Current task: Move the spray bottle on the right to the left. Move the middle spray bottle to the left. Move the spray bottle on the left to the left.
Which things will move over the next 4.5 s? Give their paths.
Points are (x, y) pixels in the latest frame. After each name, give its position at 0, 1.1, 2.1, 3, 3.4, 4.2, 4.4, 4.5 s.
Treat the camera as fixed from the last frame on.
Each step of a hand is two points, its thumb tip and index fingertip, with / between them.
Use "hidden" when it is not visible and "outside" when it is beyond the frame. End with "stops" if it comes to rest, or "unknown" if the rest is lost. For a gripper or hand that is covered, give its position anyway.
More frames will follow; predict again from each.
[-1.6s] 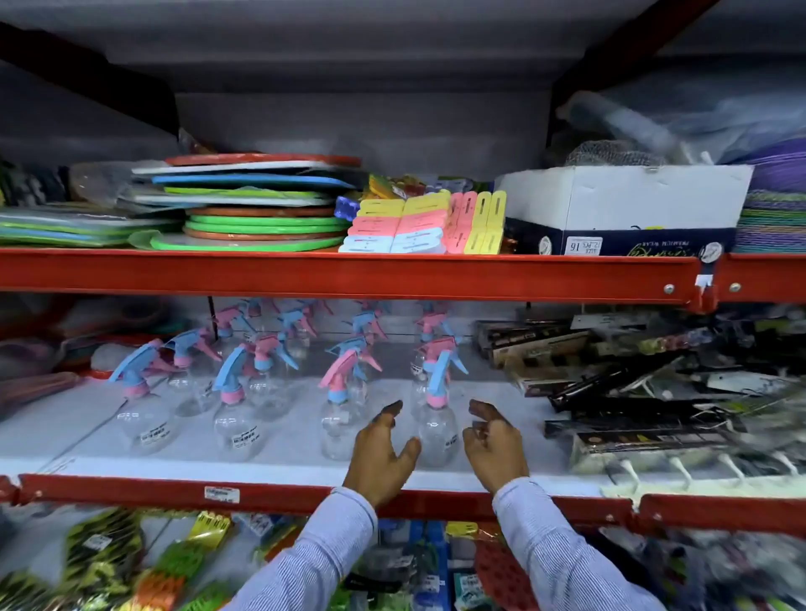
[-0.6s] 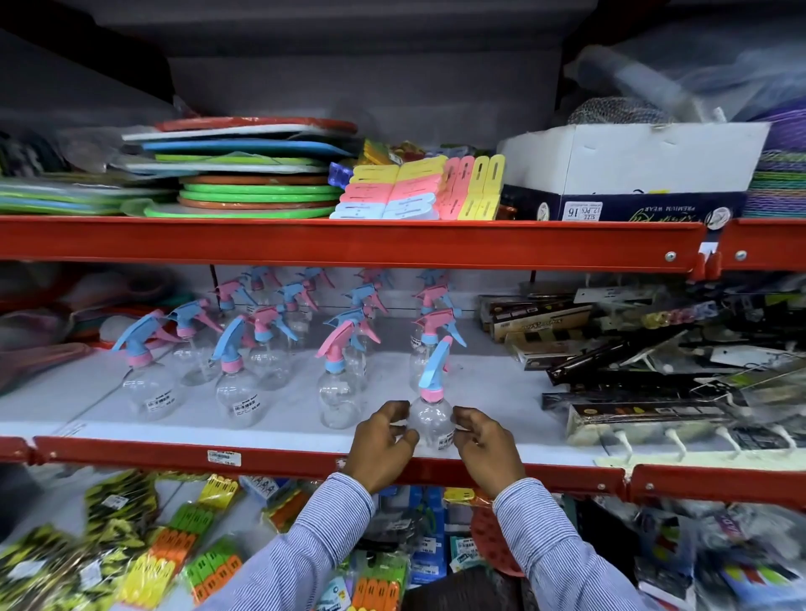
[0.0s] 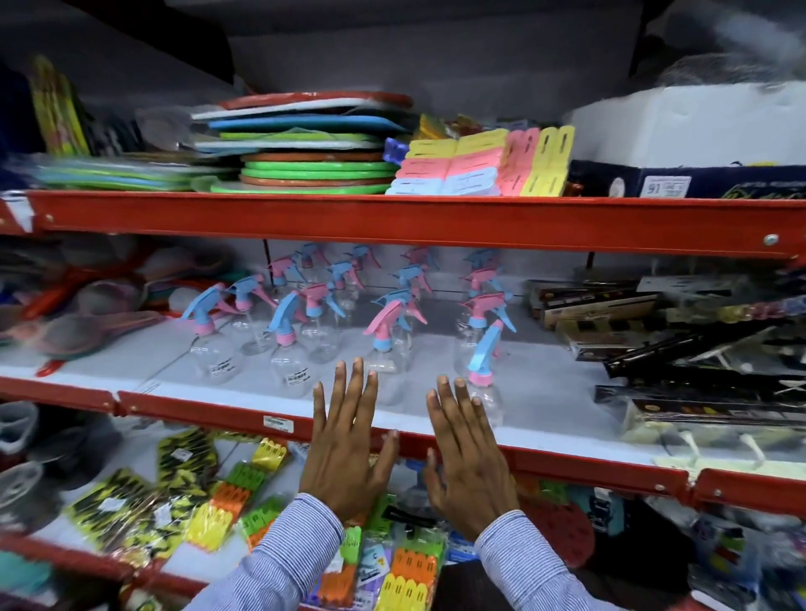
clear spray bottle with pink head and blue collar: (383, 357) (374, 371) stops
clear spray bottle with blue head and pink collar: (288, 349) (288, 349) (288, 349) (285, 349) (274, 362) stops
left hand: (393, 431)/(372, 373) (358, 397)/(361, 365) (278, 418)/(256, 365) (259, 380)/(264, 348) (238, 386)/(257, 360) (182, 410)/(174, 366) (160, 398)/(162, 360) (157, 390)/(164, 352)
right hand: (434, 452)/(434, 392) (396, 395)/(397, 369) (320, 436)/(337, 378) (295, 384)/(310, 351) (294, 392)/(297, 365) (206, 421)/(211, 371) (193, 405)/(204, 359) (196, 393)/(208, 351)

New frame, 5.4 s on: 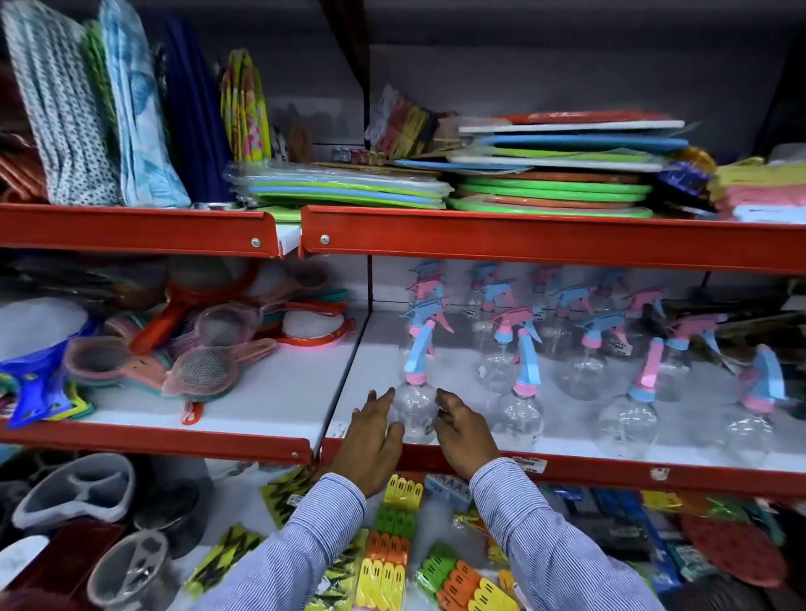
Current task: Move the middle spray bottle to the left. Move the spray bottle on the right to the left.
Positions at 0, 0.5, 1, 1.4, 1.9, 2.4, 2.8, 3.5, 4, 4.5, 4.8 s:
left hand: (396, 422)/(394, 388) (405, 431)/(403, 410) (402, 419)/(402, 392) (401, 418)/(400, 394) (405, 429)/(407, 403) (519, 444)/(509, 419) (539, 436)/(522, 412) (532, 420)/(505, 394) (520, 423)/(498, 396) (590, 451)/(592, 424) (654, 455)/(633, 422)
right hand: (438, 420)/(434, 392) (449, 427)/(434, 394) (447, 434)/(439, 407) (449, 431)/(439, 405) (486, 445)/(467, 412) (556, 426)/(548, 395) (552, 428)/(525, 395) (556, 440)/(540, 409) (553, 440)/(539, 407) (673, 460)/(665, 441) (672, 440)/(657, 406)

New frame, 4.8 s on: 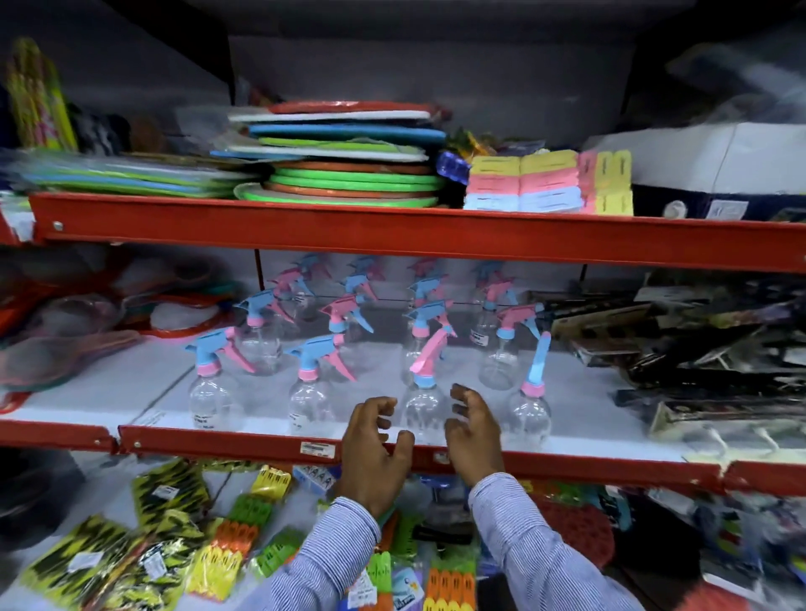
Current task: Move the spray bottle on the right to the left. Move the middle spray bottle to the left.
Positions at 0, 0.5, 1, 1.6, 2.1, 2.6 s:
left hand: (407, 436)/(399, 405) (423, 431)/(405, 397) (418, 427)/(398, 390) (422, 435)/(415, 399) (523, 447)/(503, 406) (542, 441)/(513, 402)
right hand: (454, 423)/(450, 390) (451, 427)/(441, 392) (451, 430)/(442, 401) (486, 443)/(470, 415) (570, 433)/(564, 394) (559, 435)/(544, 399)

